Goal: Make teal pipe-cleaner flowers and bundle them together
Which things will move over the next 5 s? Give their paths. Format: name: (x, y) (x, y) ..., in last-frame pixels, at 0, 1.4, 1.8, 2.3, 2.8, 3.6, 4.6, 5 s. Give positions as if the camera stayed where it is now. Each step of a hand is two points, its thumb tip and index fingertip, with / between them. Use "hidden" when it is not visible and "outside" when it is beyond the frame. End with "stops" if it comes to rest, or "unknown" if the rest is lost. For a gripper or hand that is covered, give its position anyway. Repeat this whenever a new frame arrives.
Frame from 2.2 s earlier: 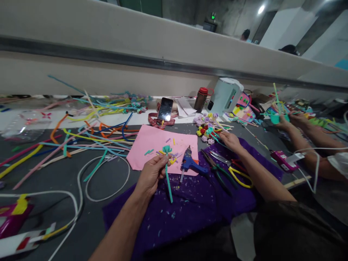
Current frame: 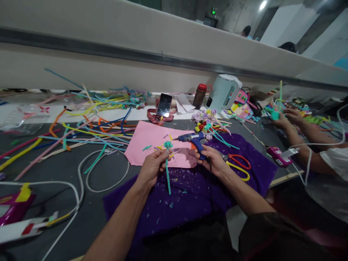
blue hot glue gun: (195, 139) (186, 146) stops
teal pipe-cleaner flower: (167, 155) (168, 154) (168, 154) (166, 154) (149, 155) (142, 155) (112, 154) (93, 157)
teal pipe-cleaner flower with long stem: hidden hidden (213, 129) (219, 118) (163, 143) (158, 151) (120, 153) (106, 156)
teal pipe-cleaner flower: hidden hidden hidden (222, 115) (164, 139) (164, 147) (150, 140) (137, 160)
left hand: (170, 152)/(172, 154) (171, 153)/(172, 153) (170, 151)/(172, 153) (169, 151)/(172, 153) (148, 153)/(155, 149) (155, 160)/(157, 162) (122, 155)/(125, 158) (106, 156)/(112, 158)
right hand: (201, 154)/(197, 150) (209, 143)/(207, 140) (218, 137)/(219, 137) (222, 128)/(218, 133) (173, 157)/(170, 159) (168, 169)/(165, 171) (158, 154)/(159, 164) (149, 166)/(154, 165)

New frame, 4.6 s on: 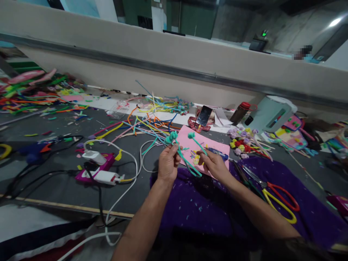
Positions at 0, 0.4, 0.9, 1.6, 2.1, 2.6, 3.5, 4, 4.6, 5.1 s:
teal pipe-cleaner flower: (172, 143) (161, 141) (185, 148) (187, 148) (182, 147) (182, 149) (188, 147) (186, 147) (183, 148) (179, 147)
teal pipe-cleaner flower with long stem: (177, 144) (168, 143) (189, 150) (195, 147) (199, 147) (201, 150) (198, 147) (193, 145) (191, 145) (187, 144)
teal pipe-cleaner flower: (196, 141) (179, 154) hidden hidden hidden hidden hidden (174, 152) stops
left hand: (179, 145)/(178, 149) (170, 143)/(170, 146) (189, 151)/(189, 155) (190, 152)/(192, 154) (184, 148)/(187, 144) (183, 148)/(186, 147) (190, 153)/(191, 148) (192, 156)/(191, 154) (190, 154)/(190, 152) (187, 151)/(185, 149)
right hand: (202, 154)/(199, 163) (188, 162)/(191, 163) (199, 155)/(195, 155) (195, 149)/(196, 149) (200, 146)/(199, 145) (200, 147)/(200, 150) (200, 150)/(198, 147) (193, 156)/(194, 155) (193, 156)/(192, 155) (191, 158)/(190, 157)

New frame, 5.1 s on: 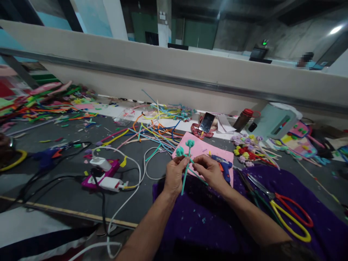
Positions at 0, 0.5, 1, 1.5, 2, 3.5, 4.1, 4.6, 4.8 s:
teal pipe-cleaner flower: (182, 154) (182, 155) (183, 155) (184, 156) (184, 156) (177, 151) (181, 153) (189, 154) (188, 154)
teal pipe-cleaner flower with long stem: (190, 151) (190, 150) (193, 153) (195, 154) (194, 153) (187, 155) (191, 156) (198, 160) (197, 159)
left hand: (190, 158)/(188, 157) (192, 159)/(191, 156) (193, 161)/(193, 157) (194, 162)/(194, 159) (195, 163)/(194, 160) (189, 158)/(189, 161) (192, 159)/(191, 161) (199, 163)/(195, 165) (198, 163)/(193, 162)
right hand: (195, 165)/(193, 165) (195, 166)/(194, 166) (194, 166)/(195, 164) (194, 166)/(193, 167) (194, 166)/(195, 169) (193, 164)/(188, 170) (196, 168)/(196, 166) (198, 160)/(199, 160) (198, 160)/(199, 160)

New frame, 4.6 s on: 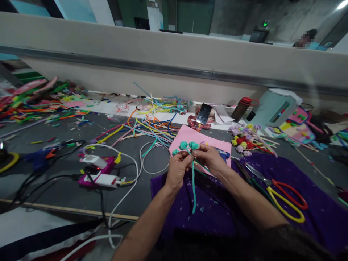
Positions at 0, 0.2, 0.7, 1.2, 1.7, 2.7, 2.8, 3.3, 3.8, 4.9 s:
teal pipe-cleaner flower: (184, 147) (183, 148) (182, 148) (179, 147) (179, 148) (186, 149) (186, 149) (187, 151) (197, 160) (179, 152)
teal pipe-cleaner flower with long stem: (194, 152) (193, 152) (192, 153) (190, 153) (192, 153) (194, 158) (195, 159) (198, 162) (207, 177) (190, 156)
left hand: (194, 156)/(191, 157) (193, 156)/(189, 155) (192, 156)/(188, 154) (190, 155)/(186, 153) (191, 154)/(189, 156) (191, 156)/(191, 162) (191, 156)/(191, 164) (194, 160)/(192, 163) (202, 175)/(196, 177) (188, 157)/(187, 155)
right hand: (193, 153)/(194, 153) (193, 153)/(194, 153) (193, 154)/(193, 152) (192, 157)/(192, 154) (193, 157)/(193, 154) (196, 161)/(195, 160) (196, 162)/(194, 161) (198, 165)/(198, 165) (204, 169)/(202, 169) (197, 165)/(193, 162)

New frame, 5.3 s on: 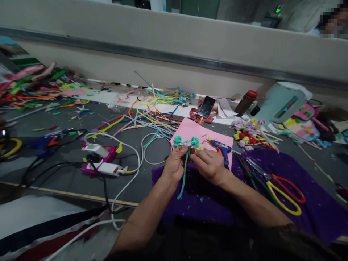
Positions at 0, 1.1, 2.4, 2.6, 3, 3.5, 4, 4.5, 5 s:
teal pipe-cleaner flower: (179, 142) (189, 141) (188, 145) (187, 146) (191, 145) (192, 143) (193, 152) (194, 156) (195, 161)
teal pipe-cleaner flower with long stem: (192, 146) (201, 149) (200, 147) (198, 146) (196, 148) (198, 149) (203, 146) (205, 187) (204, 172)
left hand: (189, 149)/(186, 148) (195, 149)/(193, 151) (197, 153)/(195, 148) (195, 152)/(193, 147) (196, 153)/(194, 152) (196, 152)/(196, 153) (202, 159)/(200, 147) (209, 175)/(208, 176) unknown
right hand: (195, 160)/(189, 158) (197, 153)/(200, 154) (199, 151)/(198, 152) (198, 152)/(197, 155) (197, 152)/(198, 159) (200, 154)/(197, 159) (206, 151)/(202, 152) (213, 174)/(213, 178) (217, 172)/(208, 171)

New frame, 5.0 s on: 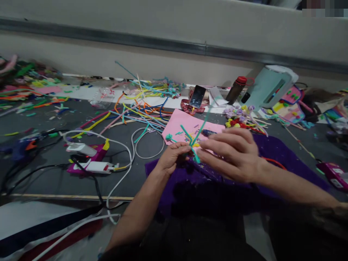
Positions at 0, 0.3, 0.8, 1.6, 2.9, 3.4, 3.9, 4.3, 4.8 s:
teal pipe-cleaner flower with long stem: (195, 161) (195, 153) (191, 153) (190, 159) (194, 163) (195, 160) (195, 160) (196, 148) (191, 159)
right hand: (205, 159)/(196, 159) (202, 147)/(198, 146) (194, 146)/(192, 140) (200, 155)/(195, 153) (198, 155)/(203, 158) (197, 153)/(203, 156) (197, 151)/(205, 156) (197, 149)/(204, 155) (201, 151)/(196, 145)

